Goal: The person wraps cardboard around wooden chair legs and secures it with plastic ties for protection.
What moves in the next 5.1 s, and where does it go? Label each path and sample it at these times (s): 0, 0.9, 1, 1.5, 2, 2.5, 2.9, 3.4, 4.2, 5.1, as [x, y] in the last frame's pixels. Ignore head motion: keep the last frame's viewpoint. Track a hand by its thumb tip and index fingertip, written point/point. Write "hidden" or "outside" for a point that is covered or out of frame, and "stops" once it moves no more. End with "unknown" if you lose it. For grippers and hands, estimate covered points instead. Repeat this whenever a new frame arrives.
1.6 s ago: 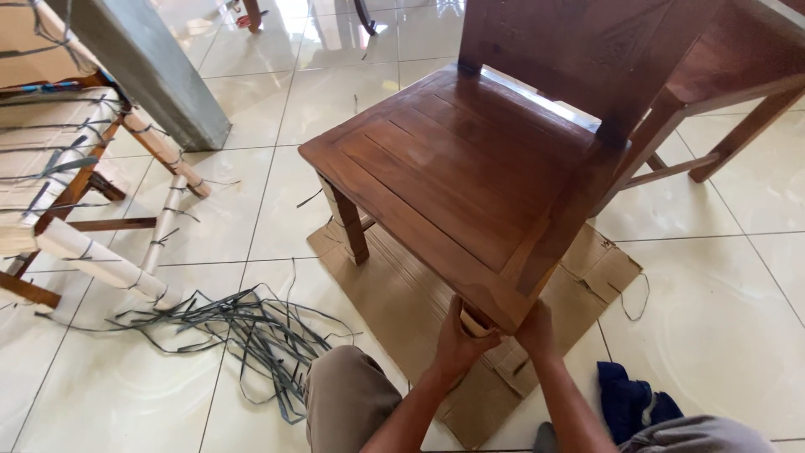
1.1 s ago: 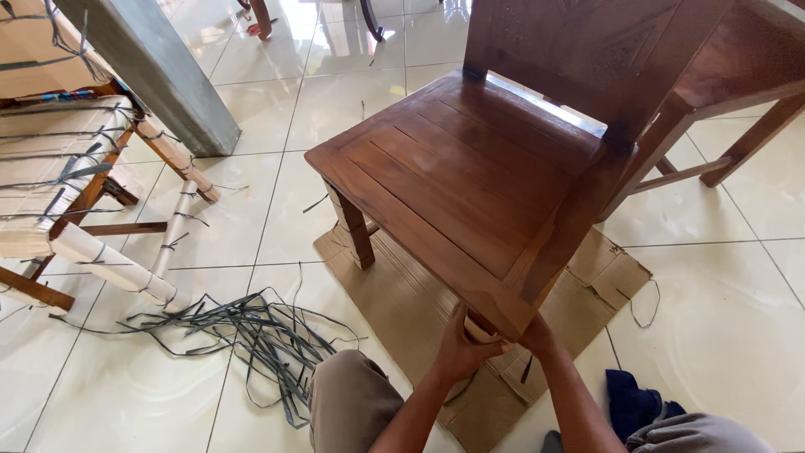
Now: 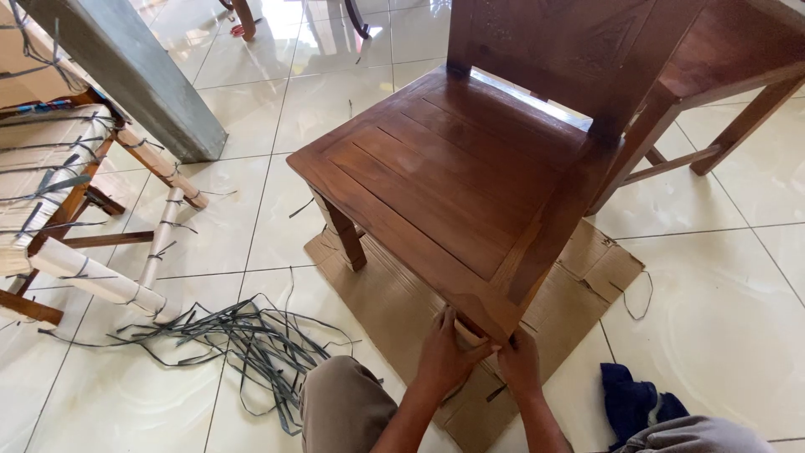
dark plastic tie: [497, 391] [486, 344] [486, 343] [481, 348] [484, 344] [487, 342] [476, 346] [476, 351] [496, 362] [489, 358]
left hand: [496, 347]/[460, 304] [456, 348]/[451, 347] [458, 352]/[452, 352] [474, 354]/[466, 361] [474, 350]/[467, 356] [470, 348]/[467, 348] [463, 339]/[460, 345] [479, 372]/[475, 376] [490, 360]/[497, 365] [486, 371]/[492, 377]
right hand: [502, 341]/[497, 338] [501, 341]/[499, 336] [500, 341]/[502, 326] [499, 341]/[500, 327] [500, 346]/[497, 350] [501, 348]/[499, 331] [472, 344]/[487, 325] [476, 347]/[490, 339] [505, 372]/[499, 368] [495, 375]/[499, 367]

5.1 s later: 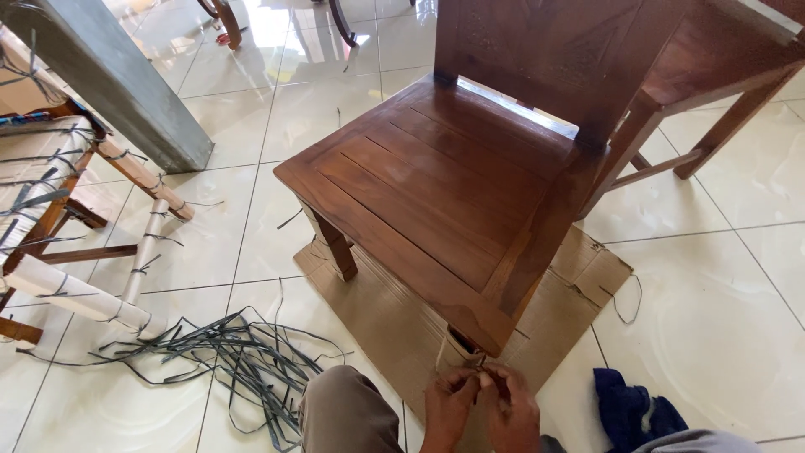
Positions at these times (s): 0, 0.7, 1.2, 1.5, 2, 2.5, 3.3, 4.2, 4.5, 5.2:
left hand: [476, 378]/[482, 383] [472, 383]/[472, 373] [465, 382]/[464, 384] [466, 375]/[465, 383] [452, 355]/[463, 366] [462, 368]/[464, 373] [462, 369]/[461, 368] [457, 385]/[463, 381] [456, 368]/[459, 366] [461, 381]/[469, 390]
right hand: [484, 382]/[488, 373] [482, 387]/[477, 369] [487, 382]/[470, 370] [479, 387]/[472, 376] [480, 378]/[478, 374] [484, 382]/[478, 371] [479, 381]/[472, 369] [493, 383]/[490, 375] [505, 366]/[507, 355] [493, 377]/[489, 370]

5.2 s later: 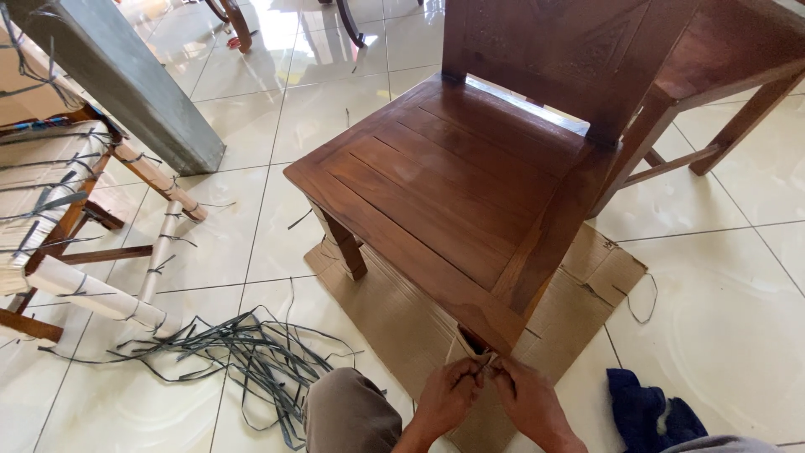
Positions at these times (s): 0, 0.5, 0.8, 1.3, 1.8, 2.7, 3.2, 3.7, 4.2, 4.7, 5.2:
left hand: [469, 381]/[477, 390] [459, 365]/[464, 368] [471, 377]/[475, 383] [465, 367]/[471, 366] [472, 389]/[482, 374] [472, 371]/[479, 357] [481, 361]/[483, 356] stops
right hand: [501, 378]/[498, 371] [501, 360]/[490, 372] [502, 359]/[491, 369] [509, 353]/[503, 365] [513, 370]/[499, 364] [489, 374]/[487, 362] [488, 374]/[491, 364] [491, 374]/[494, 361] [494, 370]/[499, 362] [489, 374]/[492, 360] [484, 375]/[487, 360]

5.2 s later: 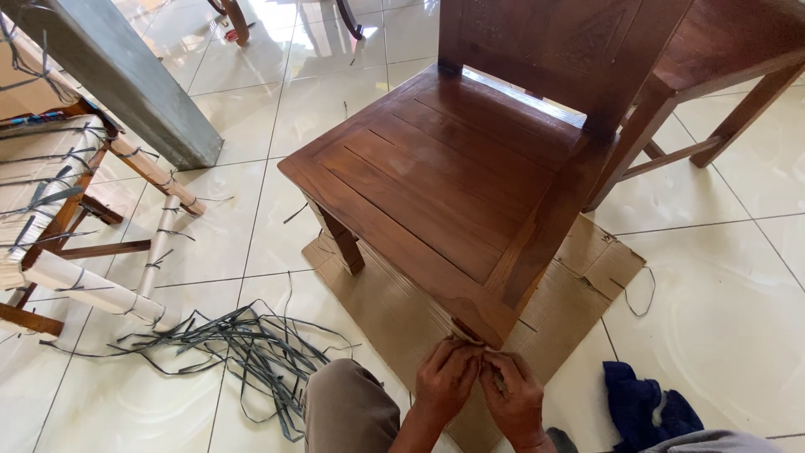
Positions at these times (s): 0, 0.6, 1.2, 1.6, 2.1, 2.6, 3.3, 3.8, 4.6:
dark plastic tie: [483, 352] [490, 361] [489, 361] [488, 359] [487, 352] [475, 355] [480, 336] stops
dark plastic tie: hidden hidden hidden hidden hidden hidden hidden [432, 385] [451, 415]
left hand: [477, 357]/[476, 351] [476, 364]/[475, 356] [477, 364]/[476, 355] [473, 356]/[472, 353] [459, 348]/[459, 341] [455, 341]/[454, 333] [448, 386]/[443, 377] [427, 413]/[420, 408] [455, 402]/[449, 406]
right hand: [482, 370]/[486, 355] [488, 371]/[485, 356] [489, 371]/[484, 356] [483, 366]/[482, 356] [494, 362]/[497, 351] [482, 375]/[488, 366] [450, 427]/[455, 422] [422, 407]/[438, 392] [457, 442]/outside

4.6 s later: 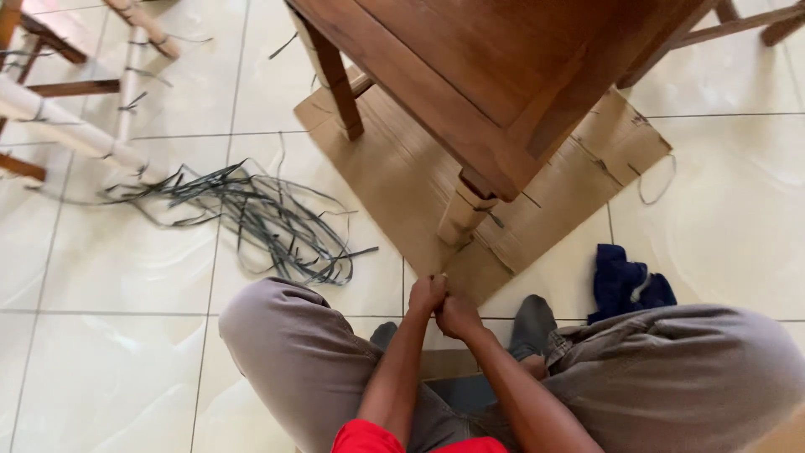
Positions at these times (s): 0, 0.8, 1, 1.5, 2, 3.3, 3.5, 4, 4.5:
dark plastic tie: [441, 287] [466, 270] [453, 281] [434, 260] [447, 267] [548, 235] [500, 248] [487, 254] [481, 251]
left hand: [446, 277]/[440, 281] [455, 278]/[454, 287] [437, 259]/[446, 263] [402, 244]/[405, 247] [365, 238]/[366, 240] [389, 203]/[399, 200] [435, 186]/[440, 179] [448, 199]/[462, 183] [444, 203]/[444, 202]
right hand: [445, 309]/[450, 320] [477, 259]/[467, 265] [444, 267]/[451, 277] [465, 265]/[460, 273] [524, 273]/[524, 277] [555, 251]/[553, 262] [532, 201]/[525, 200] [485, 204]/[484, 190] [501, 197]/[491, 201]

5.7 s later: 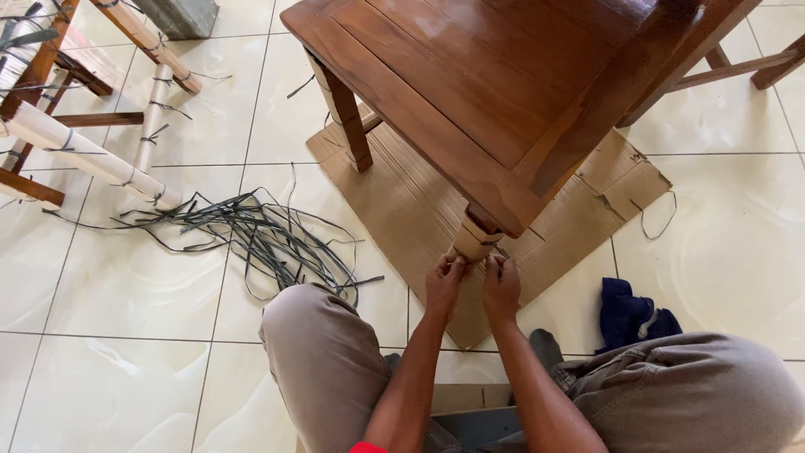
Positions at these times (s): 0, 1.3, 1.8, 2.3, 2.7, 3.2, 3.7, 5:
left hand: [462, 255]/[466, 259] [470, 277]/[472, 278] [464, 281]/[467, 272] [463, 277]/[461, 273] [460, 273]/[462, 270] [462, 268]/[461, 270] [458, 260]/[460, 266] [466, 271]/[458, 264]
right hand: [492, 256]/[490, 259] [473, 264]/[478, 267] [467, 267]/[474, 271] [476, 271]/[475, 272] [475, 280]/[469, 264] [476, 282]/[470, 270] [474, 276]/[472, 273] [473, 276]/[468, 271]

